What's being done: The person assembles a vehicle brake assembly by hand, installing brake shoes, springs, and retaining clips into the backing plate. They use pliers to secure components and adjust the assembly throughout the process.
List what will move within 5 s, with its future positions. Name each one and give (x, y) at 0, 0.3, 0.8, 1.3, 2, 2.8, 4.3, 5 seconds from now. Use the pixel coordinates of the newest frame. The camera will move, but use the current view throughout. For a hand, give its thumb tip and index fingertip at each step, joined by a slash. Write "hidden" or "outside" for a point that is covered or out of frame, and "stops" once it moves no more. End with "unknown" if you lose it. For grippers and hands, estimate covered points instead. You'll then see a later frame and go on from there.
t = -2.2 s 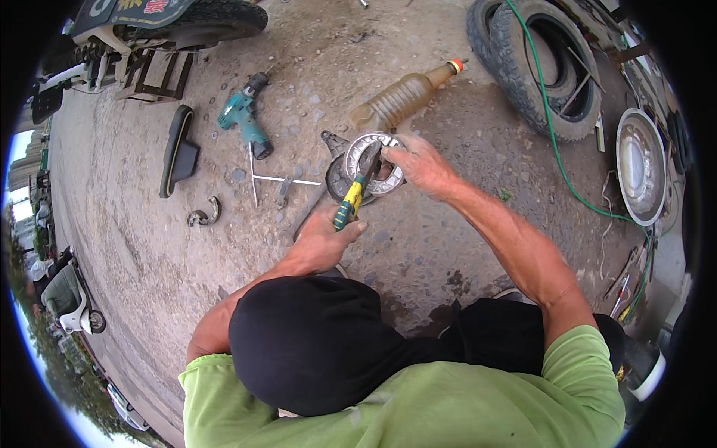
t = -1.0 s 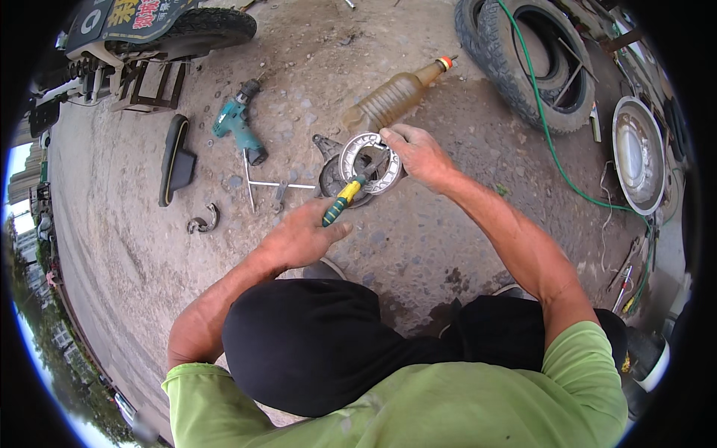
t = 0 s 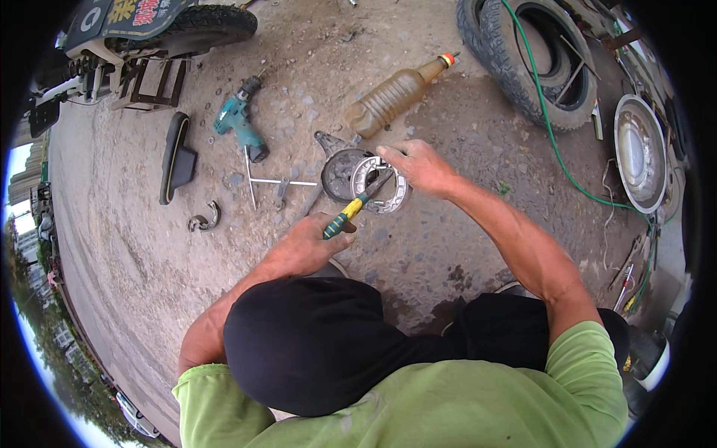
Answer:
green and yellow pliers: (355, 206) (327, 163) (377, 155) (334, 152) (331, 156) (341, 193) (361, 152) (379, 168)
silver brake shoe ring: (379, 185) (411, 195) (418, 191) (360, 122) (384, 110) (388, 110) (390, 141) (400, 160)
left hand: (351, 241)/(345, 233) (340, 203)/(336, 191) (386, 182)/(387, 174) (342, 145)/(348, 139) (348, 191)/(346, 176) (334, 232)/(346, 197) (335, 172)/(342, 156) (363, 203)/(371, 186)
right hand: (378, 151)/(386, 161) (379, 153)/(391, 178) (386, 138)/(387, 169) (390, 171)/(375, 147) (379, 127)/(375, 119) (387, 136)/(382, 113) (412, 152)/(397, 136) (416, 160)/(416, 138)

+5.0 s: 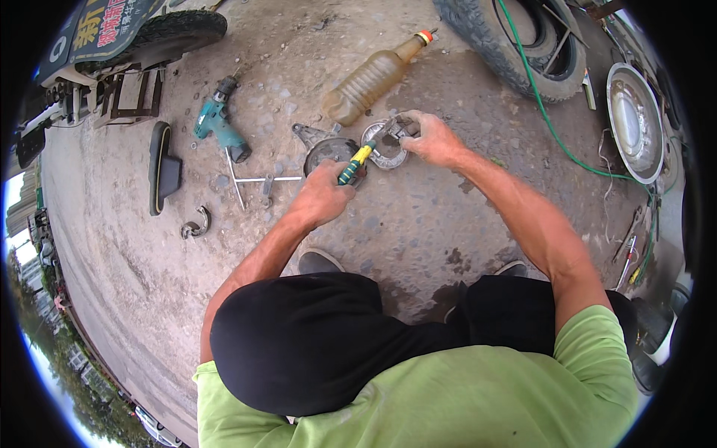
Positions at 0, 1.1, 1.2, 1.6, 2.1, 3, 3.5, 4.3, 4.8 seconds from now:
green and yellow pliers: (363, 155) (372, 176) (373, 181) (376, 190) (365, 199) (446, 206) (431, 211) stops
silver brake shoe ring: (385, 144) (389, 157) (390, 163) (393, 175) (401, 179) (405, 177) (417, 176) (422, 180) (419, 182)
left hand: (350, 193)/(357, 174) (358, 204)/(359, 187) (360, 210)/(360, 196) (359, 217)/(366, 206) (354, 226)/(348, 214) (400, 180)/(391, 155) (398, 168)/(393, 156) (405, 172)/(405, 160) (403, 173)/(403, 162)
right hand: (402, 144)/(401, 121) (402, 140)/(397, 132) (402, 145)/(397, 138) (402, 157)/(396, 152) (404, 157)/(400, 150) (442, 223)/(433, 215) (433, 238)/(428, 236) (425, 224)/(424, 229) (427, 227)/(425, 234)

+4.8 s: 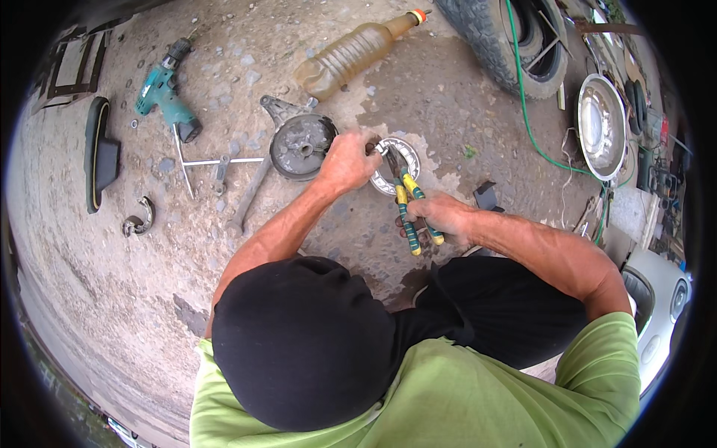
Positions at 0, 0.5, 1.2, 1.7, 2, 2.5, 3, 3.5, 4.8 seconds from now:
green and yellow pliers: (408, 193) (406, 186) (400, 187) (393, 176) (434, 127) (438, 81) (421, 65) (414, 65) (377, 136)
silver brake shoe ring: (393, 166) (391, 159) (387, 161) (379, 149) (364, 103) (372, 98) (373, 121) (366, 124) (334, 111)
left hand: (377, 155)/(376, 143) (371, 144)/(371, 134) (370, 139)/(371, 134) (362, 128)/(361, 121) (343, 103)/(332, 82) (355, 113)/(336, 90) (362, 80)/(366, 107) (334, 88)/(357, 106) (288, 80)/(329, 107)
right hand: (405, 214)/(401, 221) (406, 210)/(397, 207) (398, 211)/(393, 210) (392, 206)/(393, 206) (450, 155)/(431, 146) (413, 106)/(415, 97) (409, 107)/(407, 84) (408, 105)/(408, 84) (407, 173)/(396, 123)

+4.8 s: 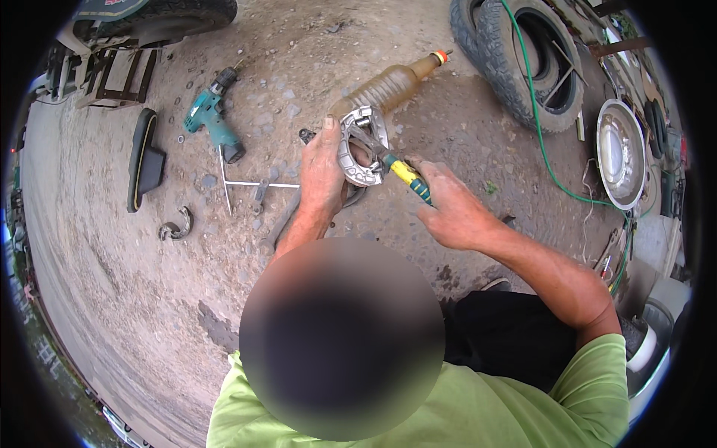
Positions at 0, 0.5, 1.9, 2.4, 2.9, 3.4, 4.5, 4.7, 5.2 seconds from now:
green and yellow pliers: (401, 170) (402, 176) (406, 179) (405, 180) (405, 181) (404, 182) (403, 189) stops
silver brake shoe ring: (363, 147) (365, 151) (374, 161) (371, 160) (373, 160) (373, 162) (363, 161) stops
left hand: (324, 117)/(359, 143) (328, 125)/(363, 143) (345, 134)/(373, 149) (340, 133)/(366, 143) (343, 134)/(367, 151) (344, 136)/(370, 152) (323, 137)/(359, 140) (325, 138)/(364, 141) (331, 137)/(363, 142)
right hand: (427, 205)/(418, 160) (422, 209)/(418, 171) (415, 210)/(416, 189) (413, 212)/(413, 184) (417, 213)/(415, 190) (414, 214)/(409, 202) (409, 215)/(393, 199) (410, 217)/(393, 202) (408, 222)/(400, 215)

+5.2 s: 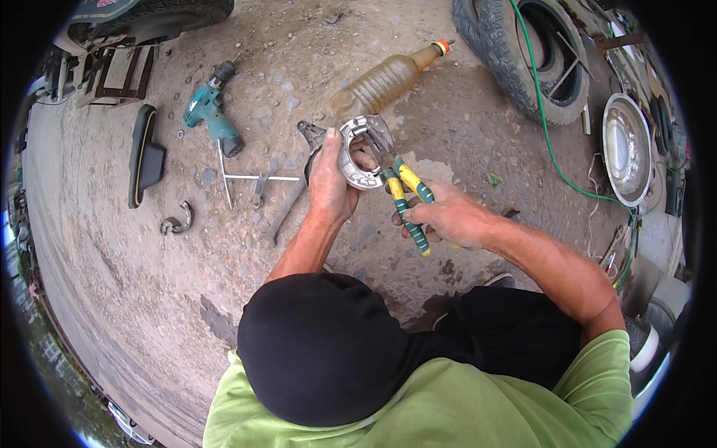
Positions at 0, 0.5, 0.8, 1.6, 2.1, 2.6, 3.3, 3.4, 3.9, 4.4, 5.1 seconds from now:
green and yellow pliers: (403, 183) (403, 183) (404, 184) (407, 184) (407, 183) (405, 183) (423, 195) (431, 205) (410, 229) stops
silver brake shoe ring: (365, 151) (361, 154) (367, 156) (371, 157) (371, 156) (371, 153) (334, 156) (342, 156) (373, 184) (359, 181) (353, 189)
left hand: (329, 129)/(363, 133) (328, 131)/(358, 136) (331, 133)/(356, 139) (336, 136)/(358, 149) (338, 133)/(356, 151) (339, 132)/(357, 149) (295, 135)/(318, 149) (305, 131)/(330, 144) (342, 150)/(362, 166) (338, 152)/(353, 164) (344, 166)/(337, 170)
right hand: (408, 215)/(401, 208) (413, 215)/(399, 198) (412, 218)/(404, 199) (421, 221)/(402, 194) (423, 222)/(406, 191) (412, 218)/(410, 211) (433, 218)/(434, 210) (437, 227)/(445, 214) (375, 160)/(382, 165) (364, 156)/(371, 166) (354, 166)/(360, 170)

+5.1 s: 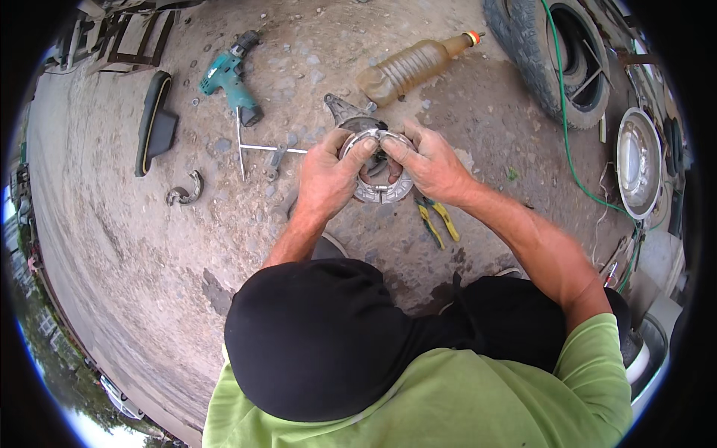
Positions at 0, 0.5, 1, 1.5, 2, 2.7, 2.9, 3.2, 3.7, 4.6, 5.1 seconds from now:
silver brake shoe ring: (379, 166) (368, 198) (374, 173) (414, 134) (383, 147) (366, 160) (366, 159) (366, 156) (364, 155) stops
left hand: (372, 142)/(362, 146) (363, 175)/(359, 172) (349, 169)/(337, 161) (332, 148)/(332, 128) (363, 158)/(357, 137) (360, 179)/(340, 167) (360, 177)/(340, 167) (355, 173)/(337, 162) (355, 173)/(333, 160) (350, 172)/(323, 155) (350, 169)/(330, 127)
right hand: (383, 142)/(387, 148) (367, 176)/(368, 178) (366, 150)/(366, 155) (407, 106)/(406, 113) (372, 124)/(372, 128) (383, 172)/(395, 154) (384, 169)/(395, 151) (384, 169)/(396, 152) (385, 168)/(396, 149) (387, 164)/(396, 140) (383, 165)/(387, 120)

